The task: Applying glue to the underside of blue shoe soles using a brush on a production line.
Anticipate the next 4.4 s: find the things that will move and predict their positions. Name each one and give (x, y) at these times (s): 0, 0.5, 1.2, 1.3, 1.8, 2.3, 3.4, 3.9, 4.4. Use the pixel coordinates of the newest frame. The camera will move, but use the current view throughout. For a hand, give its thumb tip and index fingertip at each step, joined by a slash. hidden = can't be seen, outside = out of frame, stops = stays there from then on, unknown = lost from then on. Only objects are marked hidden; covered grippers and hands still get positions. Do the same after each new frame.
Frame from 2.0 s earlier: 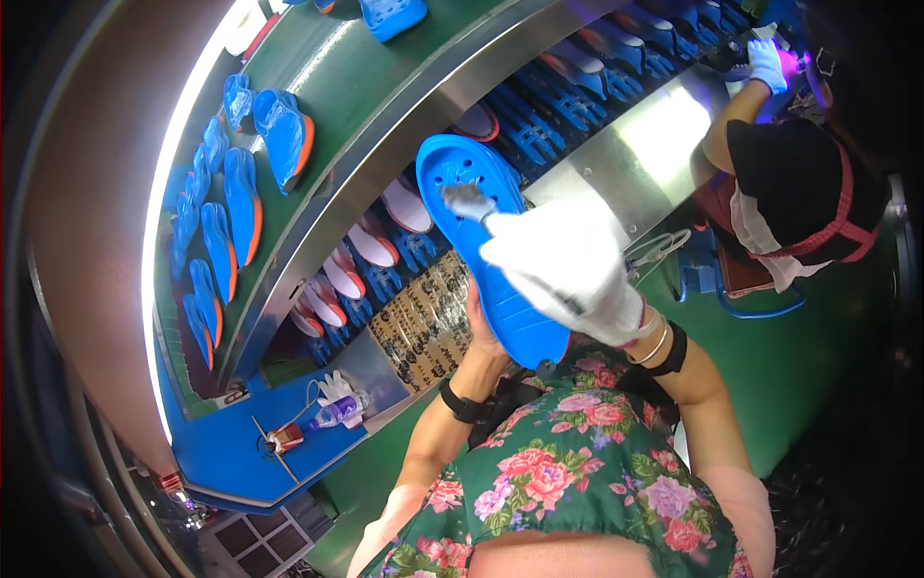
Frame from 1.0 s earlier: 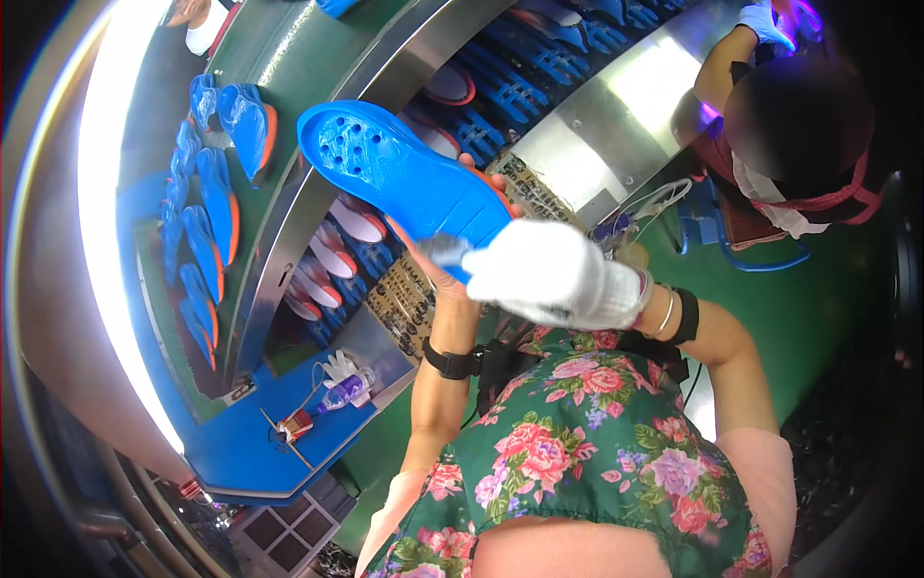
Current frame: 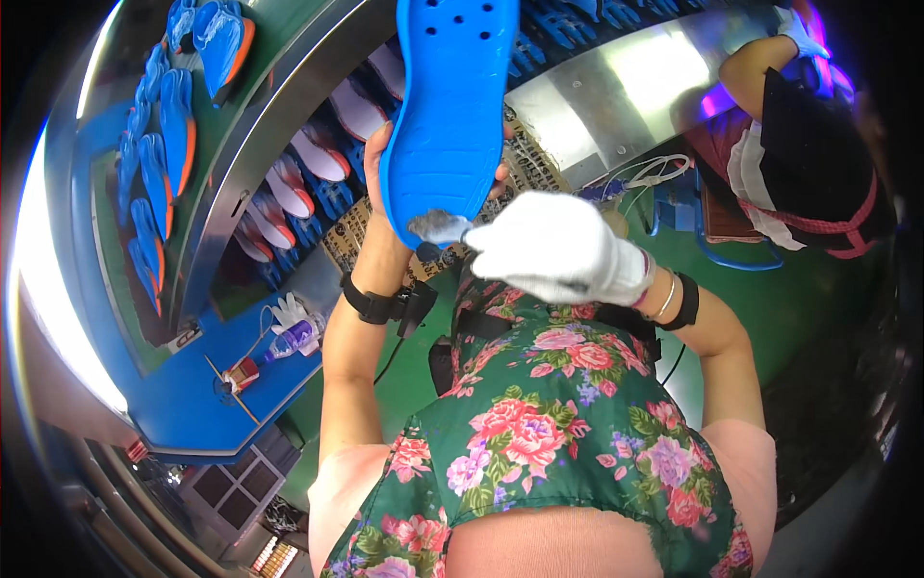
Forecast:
glue brush with feed tube: (494, 238) (501, 273) (530, 60) (507, 153) (544, 162) (540, 170) (562, 119) (536, 94) (514, 100)
blue sole with orange edge: (450, 104) (476, 113) (462, 123) (444, 118) outside outside stops
blue sole with orange edge: hidden hidden hidden outside outside outside (440, 70) (487, 148) (478, 170)
left hand: (370, 119)/(492, 110) (398, 113)/(491, 114) (402, 127)/(500, 121) (369, 142)/(460, 112) (245, 49)/outside outside (464, 124)/(482, 87) (392, 147)/(474, 99) (392, 176)/(464, 127)
right hand: (499, 269)/(481, 267) (517, 305)/(493, 301) (525, 95)/(517, 75) (511, 169)/(502, 149) (542, 169)/(533, 154) (535, 176)/(527, 164) (579, 137)/(576, 105) (543, 119)/(532, 80) (523, 152)/(511, 111)

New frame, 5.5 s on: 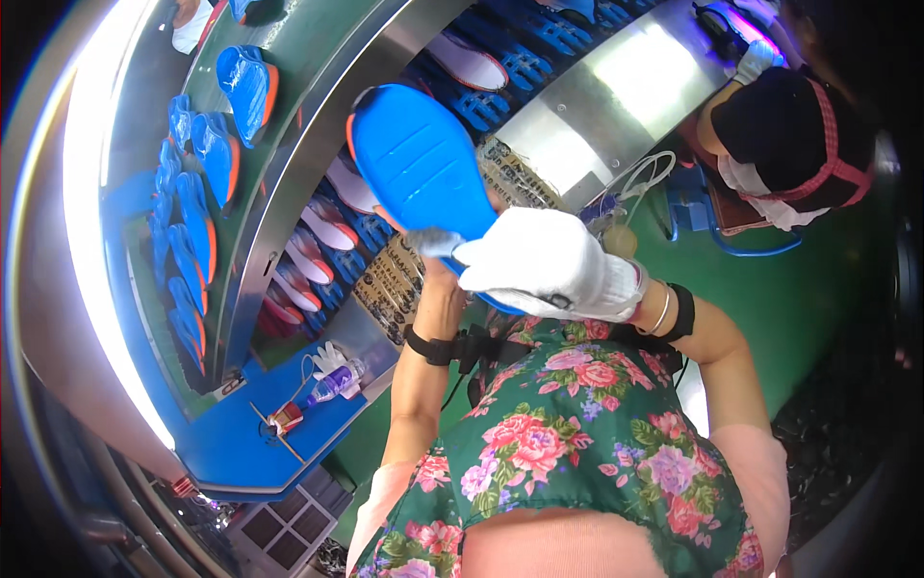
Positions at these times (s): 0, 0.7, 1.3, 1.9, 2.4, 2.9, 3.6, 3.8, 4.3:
glue brush with feed tube: (482, 256) (497, 282) (511, 267) (529, 219) (554, 208) (547, 183) (522, 178) (518, 210) (509, 201)
blue sole with orange edge: (436, 195) (416, 185) (438, 159) (454, 170) (483, 203) (497, 192) (494, 202) (486, 182) (475, 147)
left hand: (372, 216)/(465, 167) (352, 215)/(447, 179) (342, 165)/(459, 133) (410, 163)/(480, 161) (445, 202)/(479, 188) (429, 219)/(508, 178) (459, 225)/(504, 192) (447, 208)/(484, 168) (397, 188)/(471, 123)
right hand: (487, 286)/(468, 279) (504, 306)/(492, 300) (516, 294)/(499, 289) (532, 232)/(522, 216) (548, 216)/(541, 207) (551, 206)/(541, 184) (534, 226)/(523, 198) (523, 227)/(516, 204) (512, 229)/(498, 215)

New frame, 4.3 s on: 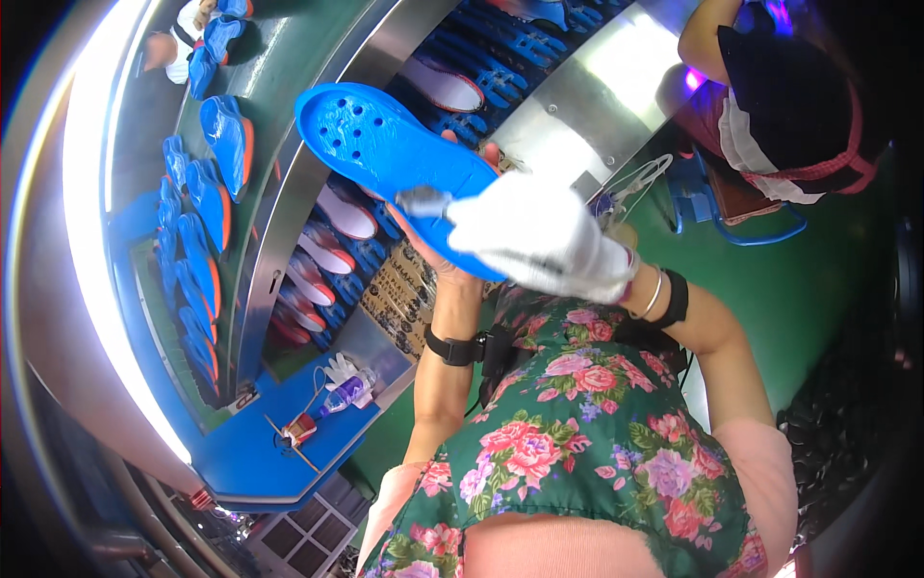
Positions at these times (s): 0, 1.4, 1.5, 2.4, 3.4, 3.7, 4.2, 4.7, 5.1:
glue brush with feed tube: (474, 217) (498, 280) (503, 299) (535, 144) (508, 226) (537, 213) (576, 175) (505, 165) (471, 126)
blue sole with orange edge: (411, 176) (436, 157) (440, 158) (332, 167) (236, 105) stops
blue sole with orange edge: hidden hidden hidden hidden (281, 5) (242, 46) (356, 124) (481, 194) (488, 197)
left hand: (374, 210)/(443, 136) (366, 183)/(461, 149) (375, 177)/(461, 146) (275, 254)/(362, 136) (301, 11)/(273, 11) (208, 72)/(223, 57) (381, 173)/(351, 139) (407, 227)/(465, 172) (397, 216)/(459, 152)
right hand: (481, 244)/(462, 233) (521, 306)/(486, 305) (519, 325)/(496, 325) (548, 160)/(533, 138) (503, 236)/(495, 226) (529, 220)/(521, 208) (571, 181)/(558, 171) (510, 186)/(496, 155) (490, 174)/(468, 133)

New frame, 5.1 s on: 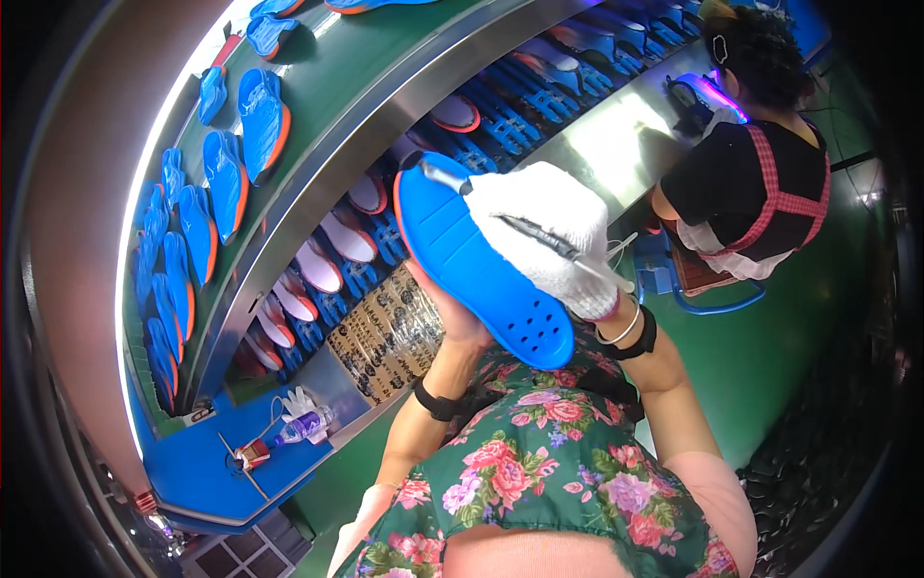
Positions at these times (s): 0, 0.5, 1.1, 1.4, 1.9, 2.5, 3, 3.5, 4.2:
glue brush with feed tube: (488, 202) (470, 218) (477, 251) (480, 278) (494, 295) (504, 321) (512, 318) (534, 255) (529, 182)
blue sole with orange edge: (476, 260) (461, 254) (440, 251) (427, 239) (416, 237) (424, 232) (447, 234) (477, 261) (487, 233)
left hand: (397, 264)/(456, 217) (395, 256)/(452, 217) (385, 251)/(439, 218) (363, 248)/(458, 219) (349, 245)/(441, 202) (351, 220)/(451, 193) (378, 201)/(466, 188) (475, 252)/(500, 249) (439, 260)/(515, 228)
right hand: (495, 242)/(485, 208) (477, 250)/(463, 229) (486, 276)/(472, 262) (492, 295)/(479, 281) (496, 324)/(481, 313) (511, 345)/(499, 336) (513, 328)/(504, 318) (535, 263)/(530, 252) (535, 213)/(525, 189)

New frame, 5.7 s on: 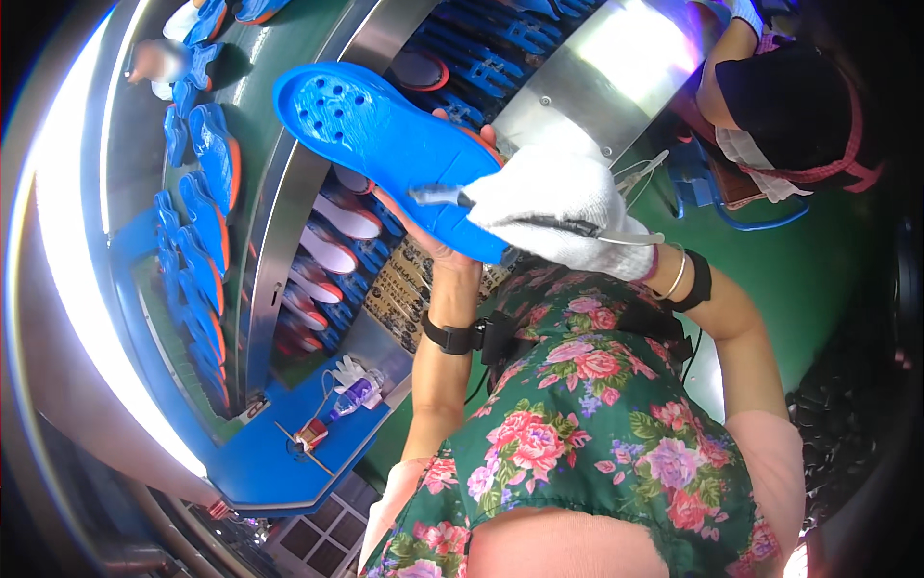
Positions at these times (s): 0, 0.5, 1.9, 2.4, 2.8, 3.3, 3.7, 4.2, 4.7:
glue brush with feed tube: (488, 205) (503, 273) (492, 140) (528, 173) (521, 213) (516, 212) (541, 195) (557, 146) (490, 143)
blue sole with orange edge: (397, 159) (410, 145) (455, 168) (250, 130) (238, 109) (230, 123) stops
blue sole with orange edge: hidden hidden outside outside outside outside outside (358, 159) (468, 182)
left hand: (363, 193)/(427, 116) (363, 183)/(448, 120) (402, 203)/(488, 166) (212, 203)/(269, 103) (228, 179)/(264, 109) outside (216, 31)/(233, 17) (384, 179)/(376, 154) (382, 200)/(440, 144)
right hand: (501, 239)/(484, 227) (517, 286)/(496, 286) (494, 174)/(475, 164) (532, 189)/(526, 177) (521, 224)/(511, 211) (509, 224)/(500, 213) (535, 203)/(524, 192) (568, 152)/(559, 130) (498, 163)/(483, 135)

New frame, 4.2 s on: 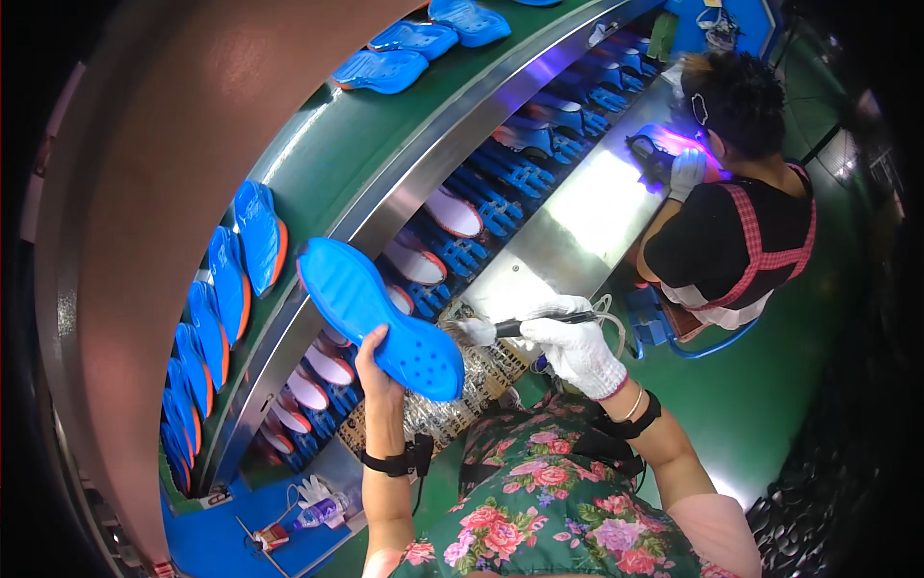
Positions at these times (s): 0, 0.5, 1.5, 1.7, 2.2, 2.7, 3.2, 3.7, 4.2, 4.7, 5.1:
glue brush with feed tube: (520, 327) (476, 329) (451, 379) (458, 386) (468, 393) (462, 414) (474, 412) (482, 433) (497, 350) (510, 360) (481, 348)
blue sole with orange edge: (375, 318) (456, 350) (445, 360) (441, 357) (423, 363) (406, 354) (407, 353) (425, 347) (441, 355) (457, 359) (456, 350)
left hand: (386, 333)/(378, 308) (385, 351)/(431, 311) (391, 368)/(435, 328) (396, 372)/(437, 338) (381, 367)/(445, 342) (355, 368)/(431, 343) (342, 355)/(419, 327) (354, 331)/(444, 316) (413, 341)/(456, 330) (411, 356)/(468, 327) (408, 376)/(469, 340)
right hand: (527, 331)/(522, 315) (480, 342)/(472, 323) (467, 388)/(449, 375) (464, 410)/(445, 403) (481, 405)/(469, 398) (467, 434)/(456, 428) (482, 428)/(471, 421) (487, 449)/(470, 449) (500, 357)/(492, 348) (511, 368)/(505, 360) (491, 360)/(484, 349)

